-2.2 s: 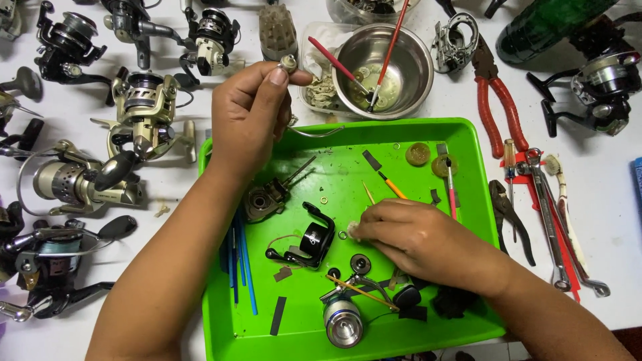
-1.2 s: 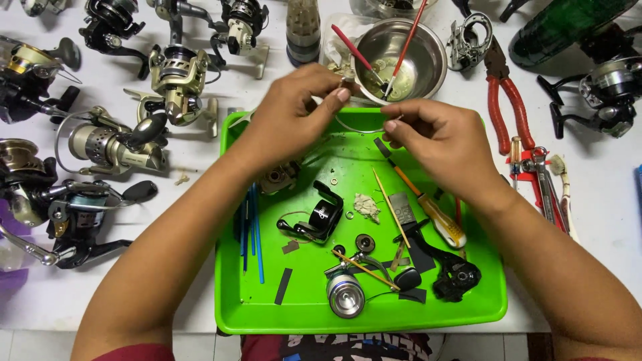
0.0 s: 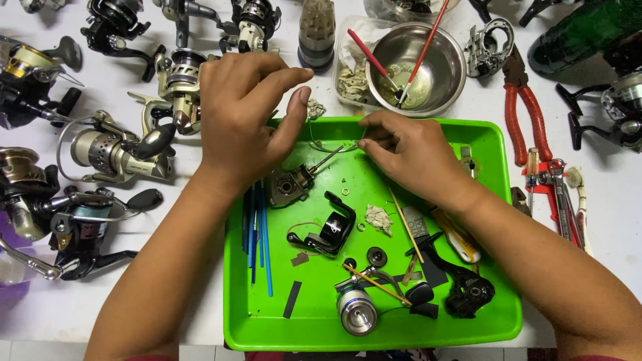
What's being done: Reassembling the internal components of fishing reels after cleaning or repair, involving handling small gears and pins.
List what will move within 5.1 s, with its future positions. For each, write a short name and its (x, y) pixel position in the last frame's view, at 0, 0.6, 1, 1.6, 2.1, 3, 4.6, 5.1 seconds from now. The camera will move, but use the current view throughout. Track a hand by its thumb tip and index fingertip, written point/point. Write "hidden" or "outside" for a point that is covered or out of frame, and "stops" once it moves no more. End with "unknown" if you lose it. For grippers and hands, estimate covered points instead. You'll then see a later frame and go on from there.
tiny metal roller bushing: hidden hidden hidden hidden hidden (429, 11) hidden (363, 174)
left hand: (304, 86)/(305, 76) outside outside (398, 1)/outside (407, 6)/outside (420, 15)/(424, 25) unknown
right hand: (364, 144)/(361, 125) (446, 64)/(444, 50) (406, 76)/(417, 71) (403, 81)/(406, 80) (416, 48)/(420, 45) (427, 16)/(432, 22) (401, 150)/(402, 143) (405, 165)/(407, 150)

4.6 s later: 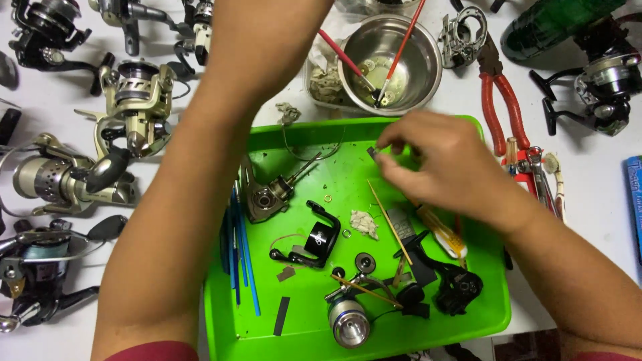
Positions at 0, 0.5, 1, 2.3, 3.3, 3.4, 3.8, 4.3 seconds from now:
right hand: (381, 155)/(381, 148) (386, 169)/(387, 153) (349, 183)/(360, 180) (339, 184)/(355, 182) (380, 160)/(383, 146) (367, 169)/(368, 162) (343, 180)/(361, 181) (405, 119)/(409, 121)

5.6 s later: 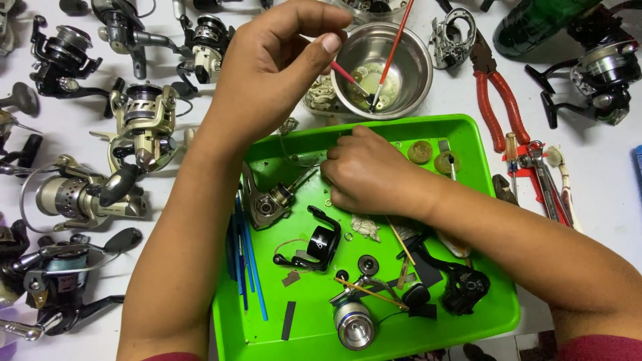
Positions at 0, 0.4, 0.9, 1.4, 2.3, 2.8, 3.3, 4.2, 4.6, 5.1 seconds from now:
tiny metal roller bushing: hidden (375, 63) (365, 68) (367, 59) (371, 56) (368, 69) (368, 71) (512, 2) outside outside
thin orange-red paintbrush: (392, 52) (392, 52) (392, 52) (392, 52) (392, 52) (392, 52) (392, 52) (392, 52) (392, 54) (408, 14)
left hand: (334, 38)/(346, 21) (364, 66)/(380, 55) (359, 61)/(362, 67) (362, 63)/(364, 68) (363, 66)/(371, 63) (365, 71)/(366, 80) (363, 71)/(367, 85) (329, 23)/(338, 10) (406, 9)/(384, 5) (412, 5)/(407, 13)
right hand: (335, 189)/(344, 178) (378, 63)/(389, 66) (363, 63)/(365, 64) (370, 58)/(373, 58) (368, 61)/(377, 54) (366, 70)/(369, 62) (366, 73)/(376, 71) (515, 8)/(526, 3) outside outside

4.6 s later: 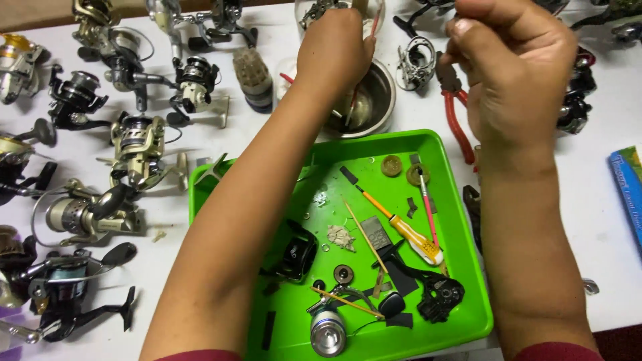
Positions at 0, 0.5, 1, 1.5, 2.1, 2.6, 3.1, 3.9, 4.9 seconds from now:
tiny metal roller bushing: (454, 20) (448, 21) (402, 51) (388, 72) (374, 90) (375, 93) (373, 87) stops
thin orange-red paintbrush: (361, 78) (367, 44) (379, 80) (365, 92) (350, 102) (346, 105) (343, 99) stops
left hand: (371, 40)/(352, 37) (372, 37)/(369, 43) (376, 91)/(380, 86) (369, 98)/(379, 85) (364, 101)/(373, 87) (365, 103)/(373, 91) (363, 101)/(366, 88) stops
right hand: (456, 23)/(460, 8) (443, 29)/(449, 4) (405, 57)/(405, 43) (389, 78)/(388, 65) (368, 94)/(375, 81) (366, 105)/(374, 85) (364, 98)/(372, 79) (366, 97)/(381, 82) (366, 100)/(379, 85)

